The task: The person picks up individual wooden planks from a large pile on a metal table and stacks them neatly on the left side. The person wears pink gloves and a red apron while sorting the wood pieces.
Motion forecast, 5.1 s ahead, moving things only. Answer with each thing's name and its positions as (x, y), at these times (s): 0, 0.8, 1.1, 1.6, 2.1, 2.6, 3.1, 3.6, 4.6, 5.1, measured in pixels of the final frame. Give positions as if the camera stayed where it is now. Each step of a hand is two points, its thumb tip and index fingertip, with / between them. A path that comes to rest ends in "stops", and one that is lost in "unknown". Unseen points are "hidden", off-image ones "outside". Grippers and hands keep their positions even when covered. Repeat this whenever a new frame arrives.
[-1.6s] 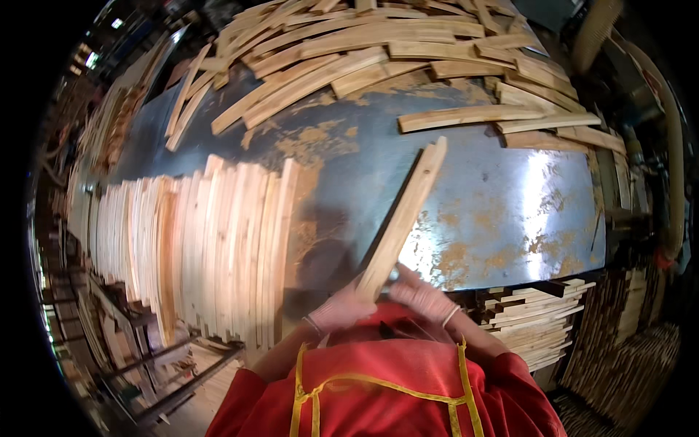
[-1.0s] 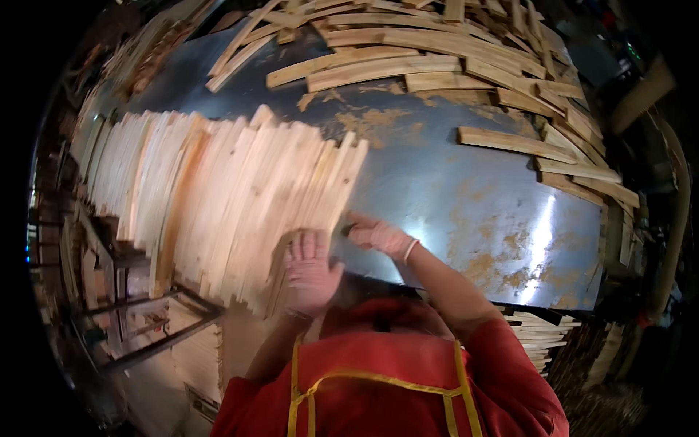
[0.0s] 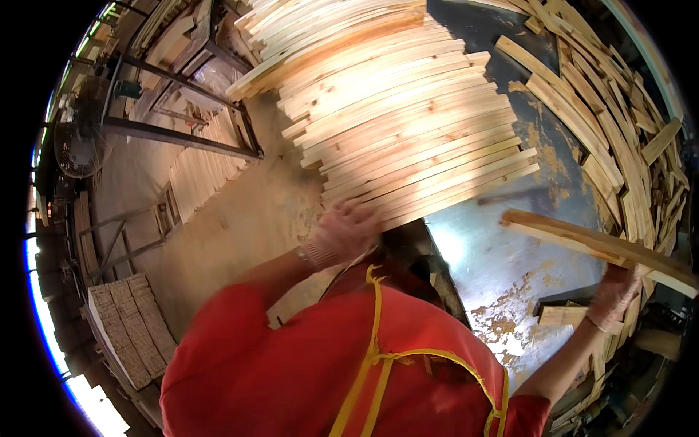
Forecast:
wooden plank: (601, 249) (463, 214) (485, 207) (453, 200) (453, 200) hidden hidden hidden hidden hidden
pale wooden plank: hidden (434, 172) (465, 157) (406, 85) hidden hidden hidden hidden hidden hidden
brownish wooden plank: hidden (549, 204) (549, 204) (549, 204) (514, 226) (466, 197) (466, 197) hidden hidden hidden
wooden plank: hidden (591, 257) (591, 257) (591, 257) (591, 257) (573, 240) (569, 251) hidden hidden hidden
bundle of wooden planks: hidden hidden hidden hidden hidden hidden (431, 171) (434, 176) (540, 183) (473, 207)
left hand: (365, 237)/(372, 223) (335, 165)/(356, 179) (400, 212)/(409, 174) (353, 130)/(352, 114) (384, 156)/(392, 116) (417, 220)/(434, 179) (409, 225)/(417, 185) (332, 176)/(346, 185) (535, 176)/(515, 124) (431, 168)/(459, 137)
right hand: (636, 264)/(637, 241) (489, 199)/(480, 196) (522, 183)/(509, 180) (512, 205)/(533, 194) (485, 239)/(486, 242) (569, 258)/(580, 235) (581, 239)/(575, 236) (498, 215)/(507, 213) (577, 227)/(581, 220) (495, 272)/(516, 265)

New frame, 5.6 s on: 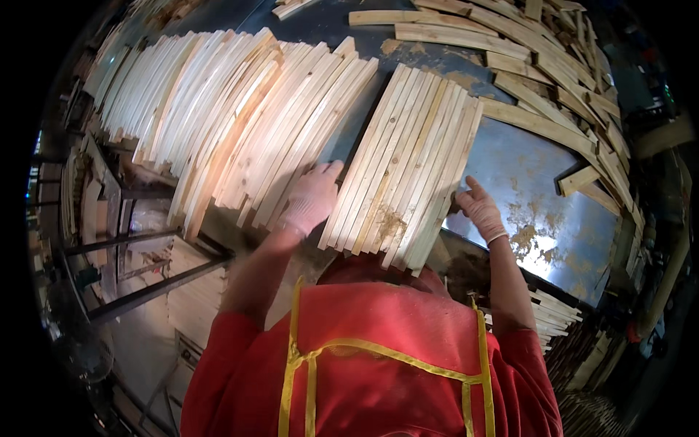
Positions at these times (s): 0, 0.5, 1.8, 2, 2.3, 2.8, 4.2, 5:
bundle of wooden planks: (402, 166) (382, 158) (380, 132) (337, 103) (210, 72) (181, 93) (230, 121) (230, 121)
wooden plank: hidden hidden hidden hidden hidden hidden (521, 153) (385, 118)
left hand: (333, 182)/(337, 175) (317, 201)/(301, 176) (332, 182)/(310, 144) (277, 146)/(256, 110) (144, 105)/(147, 79) (142, 120)/(144, 124) (339, 155)/(331, 120) (345, 160)/(333, 123)
right hand: (457, 195)/(463, 182) (413, 177)/(420, 160) (453, 159)/(452, 156) (421, 127)/(421, 123) (271, 51)/(277, 56) (194, 89)/(207, 89) (498, 128)/(526, 127) (405, 123)/(408, 118)

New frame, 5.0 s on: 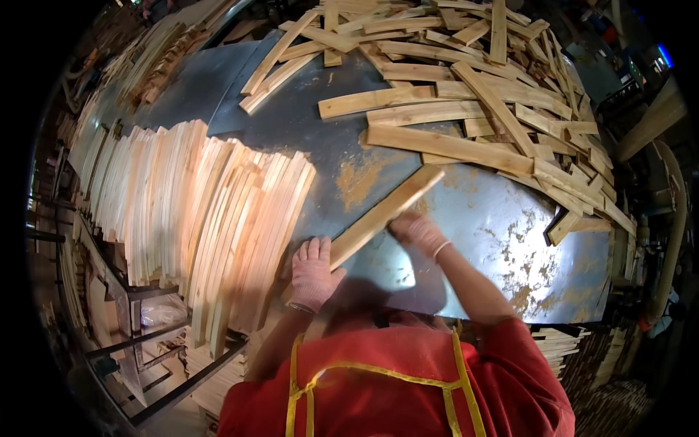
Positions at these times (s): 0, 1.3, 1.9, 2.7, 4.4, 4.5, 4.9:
wooden plank: (374, 222) (306, 246) hidden hidden hidden hidden hidden
wooden plank: (450, 149) (335, 225) (295, 235) (295, 235) hidden hidden hidden
wooden plank: hidden (469, 210) (469, 210) (359, 214) hidden hidden hidden
wooden plank: hidden hidden (489, 142) (383, 234) hidden hidden hidden
pair of wooden planks: hidden hidden hidden (474, 204) (426, 219) (418, 226) (335, 212)
left hand: (342, 271)/(324, 236) (298, 306)/(298, 290) (335, 261)/(324, 228) (347, 291)/(346, 277) (243, 293)/(225, 277) (237, 298)/(218, 281) (324, 279)/(303, 245)
right hand: (393, 223)/(395, 215) (322, 292)/(337, 269) (494, 190)/(518, 163) (372, 234)/(385, 229) (438, 200)/(426, 198) (423, 218)/(414, 212) (316, 250)/(332, 236)

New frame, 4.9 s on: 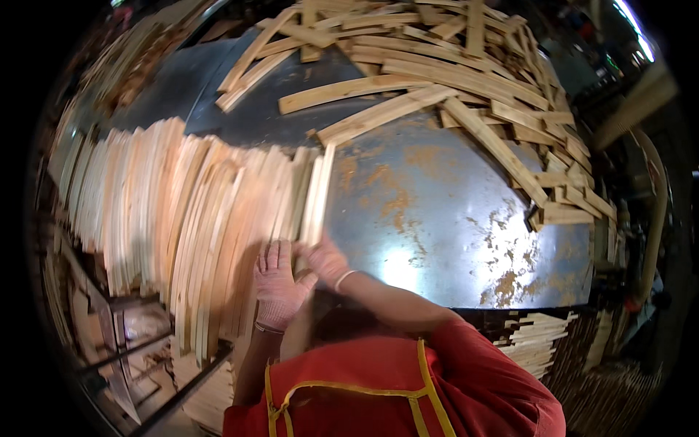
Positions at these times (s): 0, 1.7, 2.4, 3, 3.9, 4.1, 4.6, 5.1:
brownish wooden plank: hidden (517, 166) (445, 167) (339, 203) (338, 211) (333, 213) hidden hidden
long wooden plank: (384, 115) (384, 115) (384, 115) (384, 115) (398, 180) (355, 226) (338, 206) (338, 206)
knotty wooden plank: hidden hidden (538, 180) (538, 180) (538, 180) (538, 180) (538, 180) (513, 184)
left hand: (308, 275)/(285, 241) (315, 260)/(307, 236) (311, 276)/(308, 246) (329, 269)/(322, 241) (330, 278)/(318, 249) (323, 271)/(311, 241) (320, 269)/(311, 237) (311, 262)/(306, 244)
right hand: (298, 246)/(313, 232) (396, 187)/(395, 173) (438, 187)/(440, 157) (358, 189)/(356, 197) (406, 164)/(402, 162) (344, 236)/(349, 231) (454, 185)/(454, 173) (479, 186)/(476, 171)

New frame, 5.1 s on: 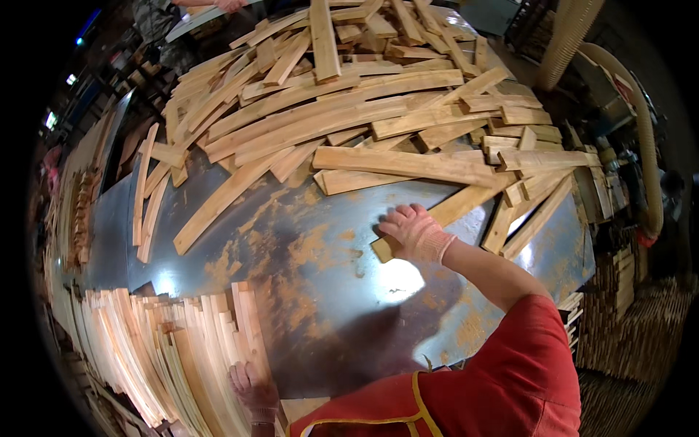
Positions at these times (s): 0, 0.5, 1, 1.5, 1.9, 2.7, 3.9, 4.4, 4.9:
wooden plank: (402, 164) (362, 188) (276, 353) (269, 360) (269, 360) hidden hidden hidden hidden
knotty wooden plank: (446, 212) (429, 242) (429, 242) (429, 251) (380, 322) (306, 341) hidden hidden hidden
wooden plank: (366, 180) (366, 180) (366, 180) (366, 180) (366, 180) (366, 180) (414, 315) (363, 381) (305, 390)
pair of wooden planks: hidden hidden hidden hidden hidden (509, 208) (515, 199) (386, 356) (320, 364)
left hand: (263, 374)/(249, 365) (266, 375)/(252, 364) (279, 369)/(252, 349) (278, 376)/(254, 353) (355, 371)/(334, 344) (319, 420)/(302, 404) (360, 372)/(340, 346) (357, 400)/(364, 380) (337, 414)/(309, 396)
right hand: (399, 239)/(390, 221) (395, 235)/(401, 194) (291, 396)/(298, 379) (412, 294)/(404, 278) (446, 218)/(445, 176) (378, 284)/(383, 258) (491, 195)/(487, 194) (393, 396)/(372, 379) (329, 393)/(334, 377)

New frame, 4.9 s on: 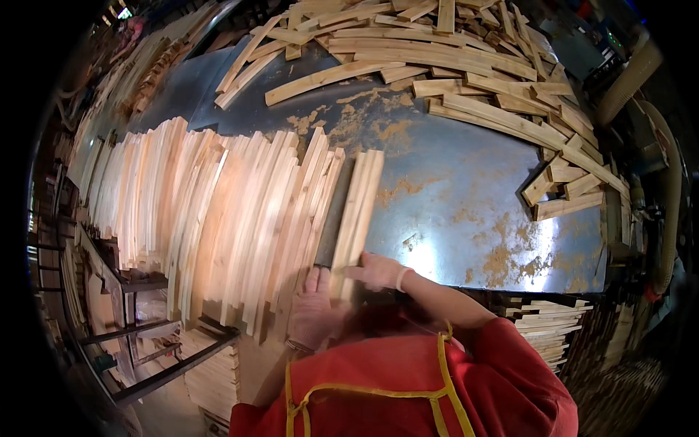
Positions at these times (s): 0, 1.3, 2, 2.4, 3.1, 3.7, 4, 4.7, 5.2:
pair of wooden planks: (359, 226) (345, 207) (345, 207) (345, 207) (345, 207) hidden hidden hidden hidden
wooden plank: hidden (500, 174) (504, 178) (455, 171) (389, 209) (359, 193) stops
brownish wooden plank: hidden (443, 180) (443, 180) (443, 180) (389, 232) (361, 223) (361, 223) (361, 223) (372, 230)
pair of wooden planks: hidden hidden (537, 131) (537, 131) (537, 131) (510, 115) (478, 114) (450, 209) (406, 231)
left hand: (342, 304)/(324, 271) (340, 248)/(324, 216) (341, 259)/(333, 228) (336, 262)/(331, 231) (363, 254)/(340, 223) (351, 261)/(342, 229) (346, 263)/(339, 232) (374, 265)/(381, 246) (366, 278)/(372, 247)
right hand: (346, 275)/(353, 268) (431, 196)/(430, 174) (481, 193)/(494, 184) (465, 188)/(464, 156) (374, 240)/(385, 224) (513, 146)/(526, 122) (510, 155)/(512, 121) (460, 242)/(466, 218) (402, 253)/(419, 232)

